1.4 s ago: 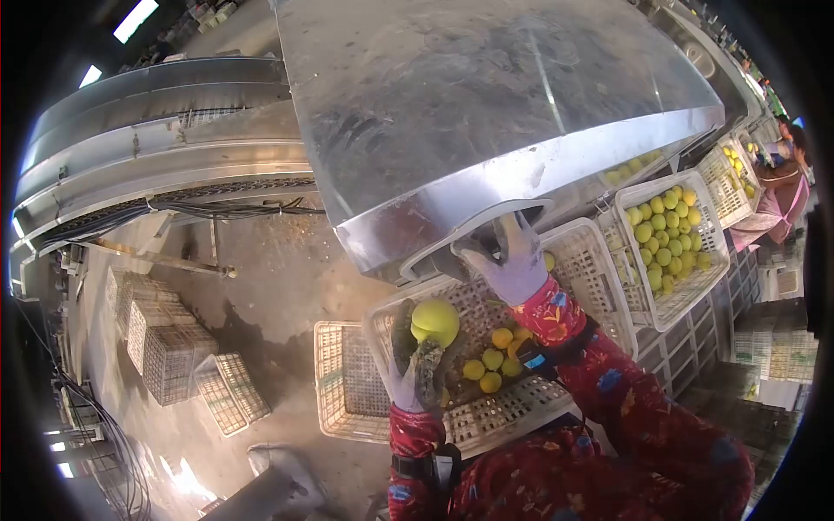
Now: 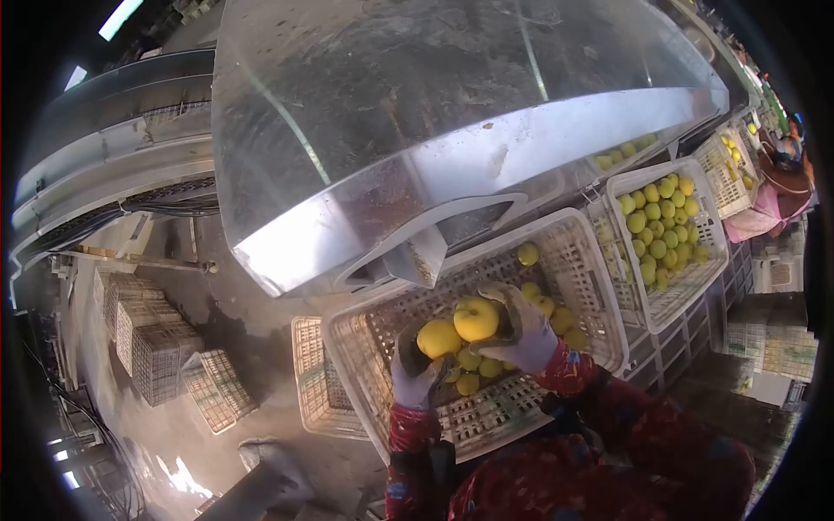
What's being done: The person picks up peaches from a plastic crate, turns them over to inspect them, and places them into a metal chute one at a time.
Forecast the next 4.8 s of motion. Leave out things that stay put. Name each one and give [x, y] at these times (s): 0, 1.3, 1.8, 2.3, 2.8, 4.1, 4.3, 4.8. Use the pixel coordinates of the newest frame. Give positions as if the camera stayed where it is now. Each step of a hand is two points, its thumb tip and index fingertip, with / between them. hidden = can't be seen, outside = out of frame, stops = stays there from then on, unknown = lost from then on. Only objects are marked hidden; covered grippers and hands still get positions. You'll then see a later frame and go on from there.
yellow peach: hidden [477, 329] [458, 315] [403, 343] [410, 310] hidden hidden hidden
yellow-green peach: [528, 254] [528, 254] [505, 273] [409, 248] hidden hidden hidden hidden
green peach: hidden hidden hidden hidden hidden [497, 304] [451, 281] [390, 260]
yellow-green peach: hidden hidden hidden hidden hidden [467, 332] [424, 338] [390, 338]
left hand: [443, 356]/[420, 322] [473, 336]/[457, 312] [468, 328]/[448, 302] [410, 371]/[377, 331] [413, 332]/[403, 300] [454, 345]/[446, 329] [419, 351]/[411, 322] [393, 358]/[370, 315]
right hand: [478, 345]/[484, 289] [491, 280]/[505, 247] [503, 289]/[517, 257] [409, 263]/[426, 213] [415, 334]/[426, 275] [488, 333]/[506, 280] [438, 310]/[473, 249] [436, 344]/[443, 297]

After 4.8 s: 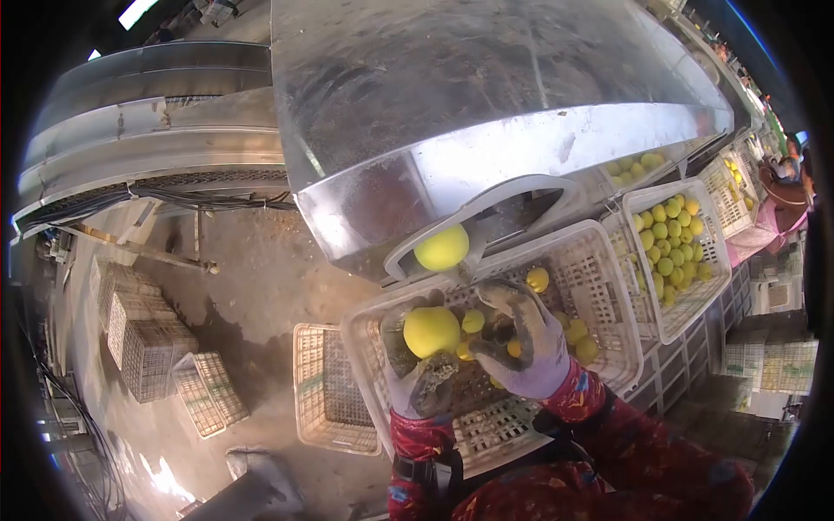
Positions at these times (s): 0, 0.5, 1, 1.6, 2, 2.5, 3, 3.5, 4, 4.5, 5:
green peach: [440, 246] [454, 277] hidden hidden hidden hidden hidden hidden hidden hidden hidden
yellow-green peach: [431, 331] [419, 315] [417, 331] [475, 315] hidden hidden hidden hidden hidden hidden hidden
golden yellow peach: [537, 279] [537, 279] [537, 279] [537, 279] [537, 279] [535, 277] [521, 302] [440, 395] [420, 339] [458, 274] hidden
green peach: hidden [467, 341] [467, 341] [467, 341] [467, 341] [482, 316] [463, 357] [436, 347] hidden hidden hidden
left hand: [436, 351]/[408, 307] [423, 333]/[397, 296] [402, 357]/[395, 308] [446, 341]/[420, 304] [446, 332]/[427, 307] [487, 330]/[476, 308] [472, 380]/[439, 335] [409, 353]/[416, 327] [389, 359]/[408, 306] [447, 306]/[452, 285] [444, 366]/[429, 355]
right hand: [482, 337]/[495, 284] [455, 316]/[474, 265] [430, 249]/[475, 205] [468, 345]/[498, 295] [443, 240]/[474, 192] [531, 292]/[542, 262] [498, 337]/[541, 278] [457, 361]/[476, 277] [452, 276]/[483, 216] [450, 306]/[482, 241] [461, 242]/[487, 202]

